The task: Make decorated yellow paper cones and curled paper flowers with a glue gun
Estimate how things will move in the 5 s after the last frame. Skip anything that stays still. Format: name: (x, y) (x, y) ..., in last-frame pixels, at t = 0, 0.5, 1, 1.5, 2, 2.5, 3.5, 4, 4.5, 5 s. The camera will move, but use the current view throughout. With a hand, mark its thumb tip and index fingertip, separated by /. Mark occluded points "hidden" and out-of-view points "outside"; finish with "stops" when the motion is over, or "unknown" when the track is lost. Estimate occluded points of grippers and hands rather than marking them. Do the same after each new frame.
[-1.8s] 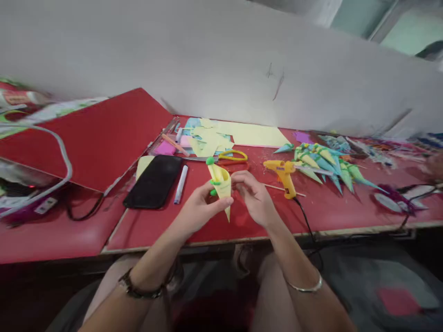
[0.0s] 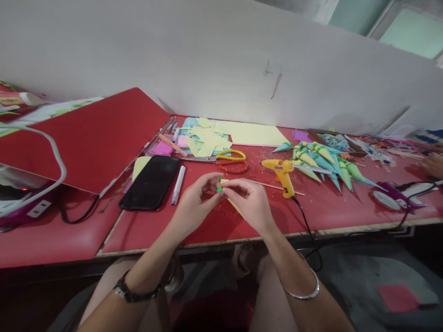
yellow paper cone with green trim: (232, 197) (232, 197) (232, 197) (232, 197) (232, 197) (232, 197) (232, 197) (230, 190) (228, 195) (226, 190)
small lump of green clay: (219, 190) (218, 184) (217, 196) hidden hidden hidden hidden (197, 185) (204, 191) hidden
left hand: (224, 191)/(224, 179) (220, 187)/(220, 177) (219, 185)/(223, 193) (214, 179)/(221, 186) (216, 183)/(222, 184) (216, 184)/(221, 184) (201, 177)/(206, 181) (211, 183)/(213, 186) (219, 190)/(216, 198) (231, 207)/(231, 203)
right hand: (224, 189)/(219, 188) (224, 189)/(219, 185) (242, 175)/(239, 172) (236, 181)/(228, 180) (241, 180)/(226, 175) (231, 186)/(226, 180) (226, 189)/(223, 191) stops

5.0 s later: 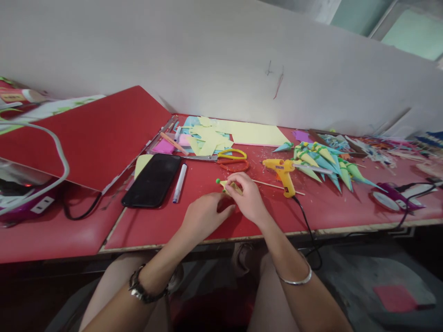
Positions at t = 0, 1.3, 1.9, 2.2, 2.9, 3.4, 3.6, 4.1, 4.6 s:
small lump of green clay: hidden (216, 201) (215, 200) (215, 201) hidden hidden hidden (213, 199) (212, 190)
left hand: (232, 206)/(232, 202) (233, 193)/(226, 204) (232, 192)/(225, 203) (233, 193)/(229, 202) (232, 195)/(222, 205) (233, 197)/(219, 206) (234, 195)/(223, 205) (229, 197)/(228, 199) (215, 179)/(225, 178)
right hand: (228, 185)/(227, 188) (240, 175)/(238, 171) (242, 175)/(238, 174) (240, 177)/(237, 171) (228, 186)/(221, 183) (228, 185)/(225, 186) (233, 181)/(228, 180) (219, 191)/(217, 179) (233, 187)/(236, 181)

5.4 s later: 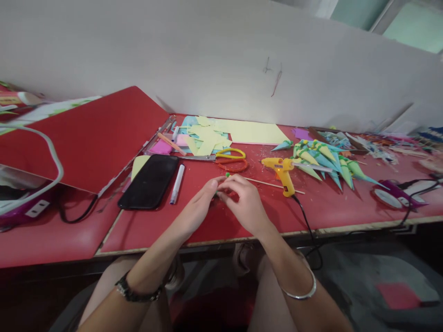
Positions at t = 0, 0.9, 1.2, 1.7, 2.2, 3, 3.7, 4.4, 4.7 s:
left hand: (218, 181)/(227, 183) (223, 185)/(219, 200) (209, 176)/(212, 183) (219, 182)/(221, 192) (223, 187)/(222, 197) (201, 175)/(194, 191) (220, 184)/(224, 193) (234, 198)/(228, 205) (235, 200)/(229, 208)
right hand: (220, 191)/(216, 193) (223, 188)/(218, 189) (239, 176)/(236, 176) (235, 179)/(232, 175) (225, 189)/(216, 188) (231, 193)/(229, 195) (232, 179)/(231, 179) (236, 178)/(232, 173) (244, 174)/(242, 176)

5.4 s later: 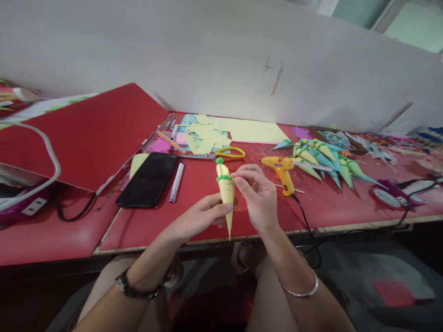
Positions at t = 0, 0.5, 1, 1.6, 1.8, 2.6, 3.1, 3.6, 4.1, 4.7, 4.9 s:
yellow paper cone with green trim: (226, 191) (226, 191) (225, 190) (225, 192) (225, 192) (228, 197) (227, 202) stops
small lump of green clay: hidden hidden hidden hidden hidden (199, 189) (217, 184) (220, 186) hidden hidden hidden
left hand: (236, 207)/(230, 212) (237, 207)/(228, 214) (234, 203)/(225, 214) (236, 204)/(227, 216) (237, 205)/(228, 216) (205, 180)/(212, 179) (221, 187)/(223, 178) (222, 185)/(223, 184) (221, 184)/(217, 187) (226, 188)/(220, 182) (226, 189)/(220, 179)
right hand: (236, 178)/(232, 176) (234, 179)/(230, 174) (236, 177)/(231, 179) (234, 178)/(232, 183) (234, 178)/(232, 182) (236, 182)/(232, 186) (226, 186)/(219, 181) (223, 187)/(215, 184) (247, 172)/(241, 172) (226, 185)/(218, 184) (225, 187)/(214, 184)

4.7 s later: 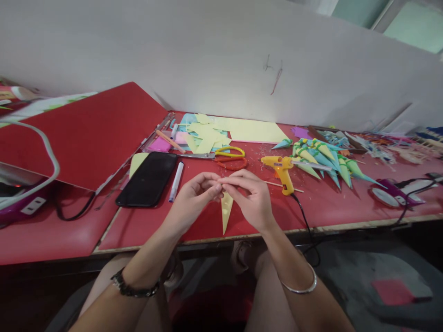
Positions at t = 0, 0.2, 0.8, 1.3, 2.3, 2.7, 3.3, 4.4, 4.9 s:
left hand: (225, 187)/(220, 182) (226, 188)/(220, 178) (226, 189)/(227, 183) (221, 184)/(219, 194) (220, 183)/(218, 193) (222, 185)/(220, 194) (222, 185)/(220, 195) (229, 202)/(219, 207) (228, 203)/(219, 207)
right hand: (226, 184)/(218, 183) (225, 186)/(214, 183) (244, 171)/(241, 172) (246, 169)/(244, 166) (240, 171)/(240, 176) (242, 171)/(239, 168) (244, 170)/(241, 167) (230, 187)/(226, 187) (228, 188)/(225, 184)

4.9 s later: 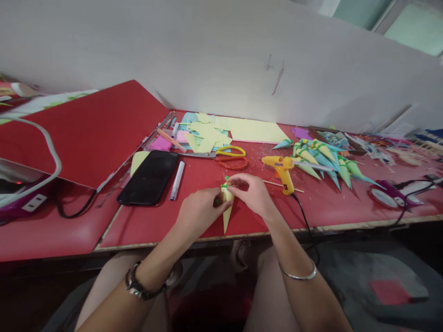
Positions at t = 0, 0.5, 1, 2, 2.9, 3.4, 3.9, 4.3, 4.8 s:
small lump of green clay: hidden hidden hidden (224, 185) (234, 203) (239, 212) hidden hidden hidden
left hand: (229, 202)/(220, 206) (230, 202)/(220, 207) (230, 202)/(220, 207) (225, 186)/(224, 177) (224, 187)/(219, 193) (241, 215)/(246, 216) (232, 209)/(234, 211) (232, 207)/(231, 207) (230, 210)/(229, 212)
right hand: (229, 187)/(226, 183) (229, 185)/(228, 188) (232, 186)/(227, 187) (225, 187)/(221, 186) (253, 170)/(249, 172) (248, 169)/(247, 169) (245, 171)/(238, 169) (237, 175)/(232, 172) (237, 179)/(233, 176)

